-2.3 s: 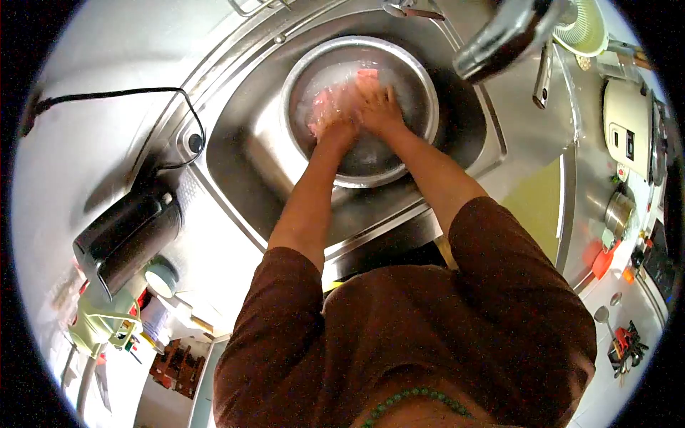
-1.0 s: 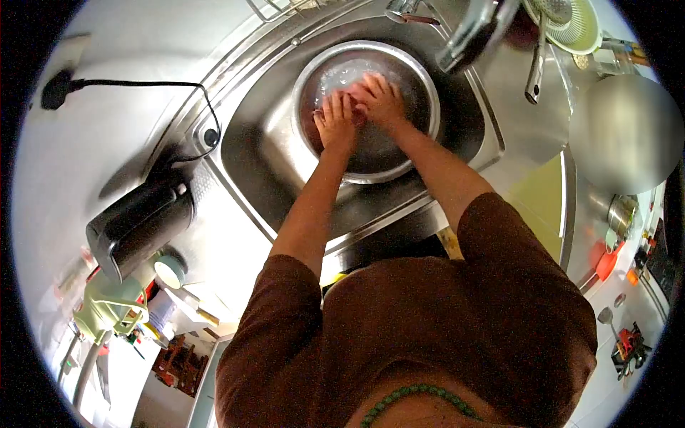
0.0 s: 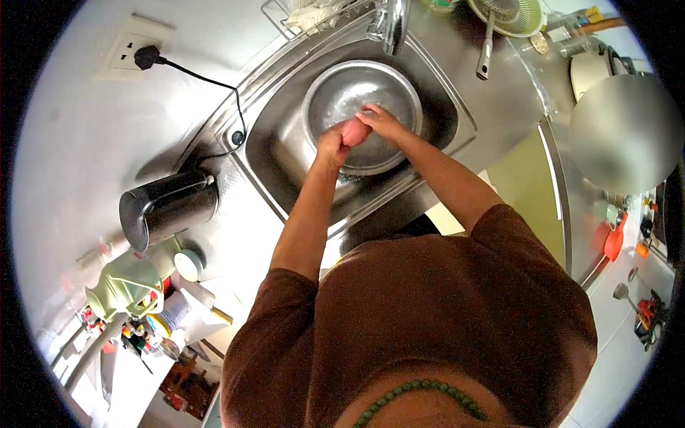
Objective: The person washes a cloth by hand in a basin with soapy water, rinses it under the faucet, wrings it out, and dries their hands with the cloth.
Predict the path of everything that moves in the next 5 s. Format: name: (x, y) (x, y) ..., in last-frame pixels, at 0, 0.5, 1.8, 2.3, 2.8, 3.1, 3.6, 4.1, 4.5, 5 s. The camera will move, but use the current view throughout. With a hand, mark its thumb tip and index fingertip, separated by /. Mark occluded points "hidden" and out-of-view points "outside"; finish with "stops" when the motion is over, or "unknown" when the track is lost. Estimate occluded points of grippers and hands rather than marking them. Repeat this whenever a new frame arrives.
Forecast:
pink cloth: (354, 132) (341, 122) (362, 93) (350, 106) (391, 112) (395, 116) (401, 121) (407, 127) (397, 133) (385, 135)
round steel basin: (362, 117) (362, 117) (362, 117) (362, 117) (362, 117) (361, 117) (358, 117) (360, 120) (334, 126) (329, 122)
left hand: (346, 123)/(354, 120) (332, 107)/(353, 108) (351, 91)/(360, 85) (347, 100)/(361, 106) (336, 128)/(331, 126) (322, 160)/(310, 159) (332, 146)/(325, 142) (355, 135)/(347, 134) (336, 163)/(335, 156) (331, 168)/(331, 163)
right hand: (357, 112)/(354, 114) (344, 125)/(344, 118) (360, 96)/(349, 102) (352, 103)/(345, 113) (379, 122)/(378, 117) (398, 116)/(402, 108) (418, 129)/(422, 130) (403, 127)/(407, 122) (391, 121)/(395, 126) (376, 126)/(376, 134)

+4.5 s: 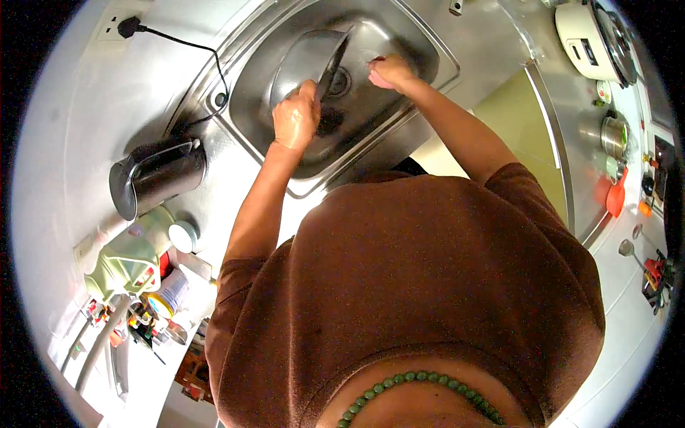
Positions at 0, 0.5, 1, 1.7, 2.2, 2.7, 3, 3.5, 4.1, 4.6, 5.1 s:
pink cloth: (377, 76) (366, 81) (371, 81) (359, 83) (304, 82) (259, 108) (275, 118) (304, 104) (302, 207) (237, 239) (255, 226)
round steel basin: (310, 71) (304, 66) (328, 70) (342, 70) stops
left hand: (313, 100)/(311, 93) (307, 103)/(306, 97) (293, 92)/(289, 90) (305, 102)/(290, 104) (296, 81)/(294, 73) (230, 118)/(238, 114) (276, 125)/(284, 105) (303, 136)/(305, 121) (251, 193)/(266, 154) (213, 232)/(217, 209) (243, 221)/(260, 192)
right hand: (370, 64)/(375, 70) (356, 73)/(357, 81) (362, 66)/(364, 75) (355, 64)/(353, 69) (298, 72)/(293, 61) (260, 93)/(265, 74) (264, 97)/(259, 81) (299, 114)/(280, 91) (226, 212)/(198, 242) (238, 210)/(222, 212) (153, 191)/(143, 194)

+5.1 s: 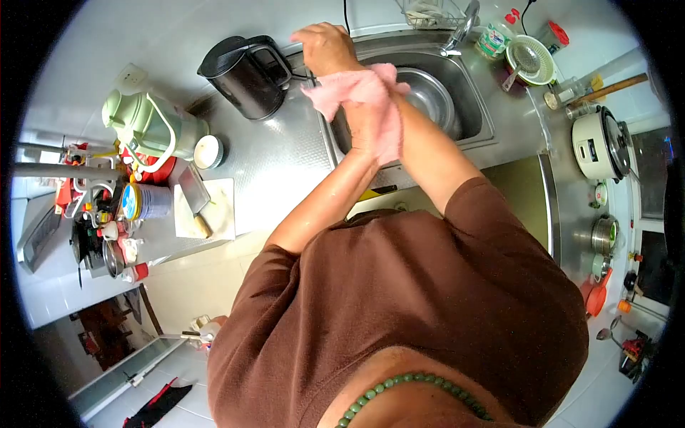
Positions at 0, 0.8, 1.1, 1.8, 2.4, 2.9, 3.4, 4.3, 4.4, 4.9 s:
pink cloth: (364, 98) (333, 85) (381, 89) (342, 131) (307, 138) (285, 130) (266, 184) (458, 155) (473, 153) (505, 140)
left hand: (366, 84)/(389, 78) (344, 53)/(374, 49) (378, 67)/(371, 50) (359, 103)/(353, 106) (305, 147)/(289, 135) (286, 150)/(269, 136) (274, 217)/(265, 209) (456, 176)/(462, 163) (465, 172)/(473, 159) (499, 144)/(505, 127)
right hand: (309, 38)/(299, 34) (360, 40)/(339, 34) (349, 79)/(354, 71) (337, 122)/(340, 116) (313, 149)/(306, 134) (275, 137)/(271, 121) (271, 216)/(256, 199) (467, 166)/(463, 157) (483, 163)/(480, 153) (513, 138)/(514, 126)

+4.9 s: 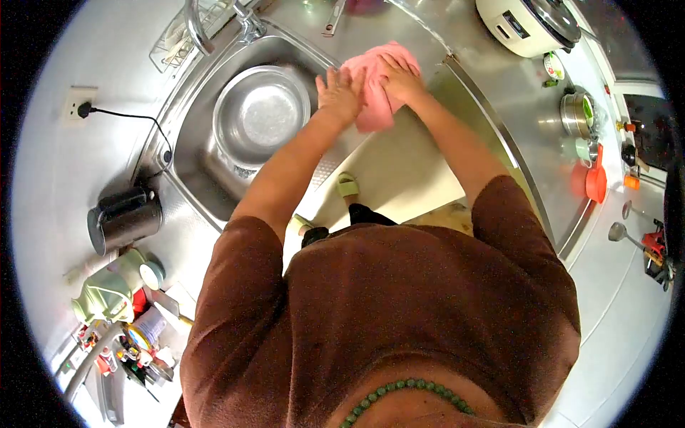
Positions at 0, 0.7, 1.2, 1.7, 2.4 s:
pink cloth: (378, 83) (370, 97) (194, 37) (203, 23) (197, 19)
left hand: (363, 103)/(362, 75) (352, 88)/(348, 83) (136, 26)/(139, 24) (169, 1)/outside (225, 92)/(196, 64)
right hand: (385, 76)/(380, 59) (374, 75)/(376, 67) outside outside (200, 56)/(178, 43)

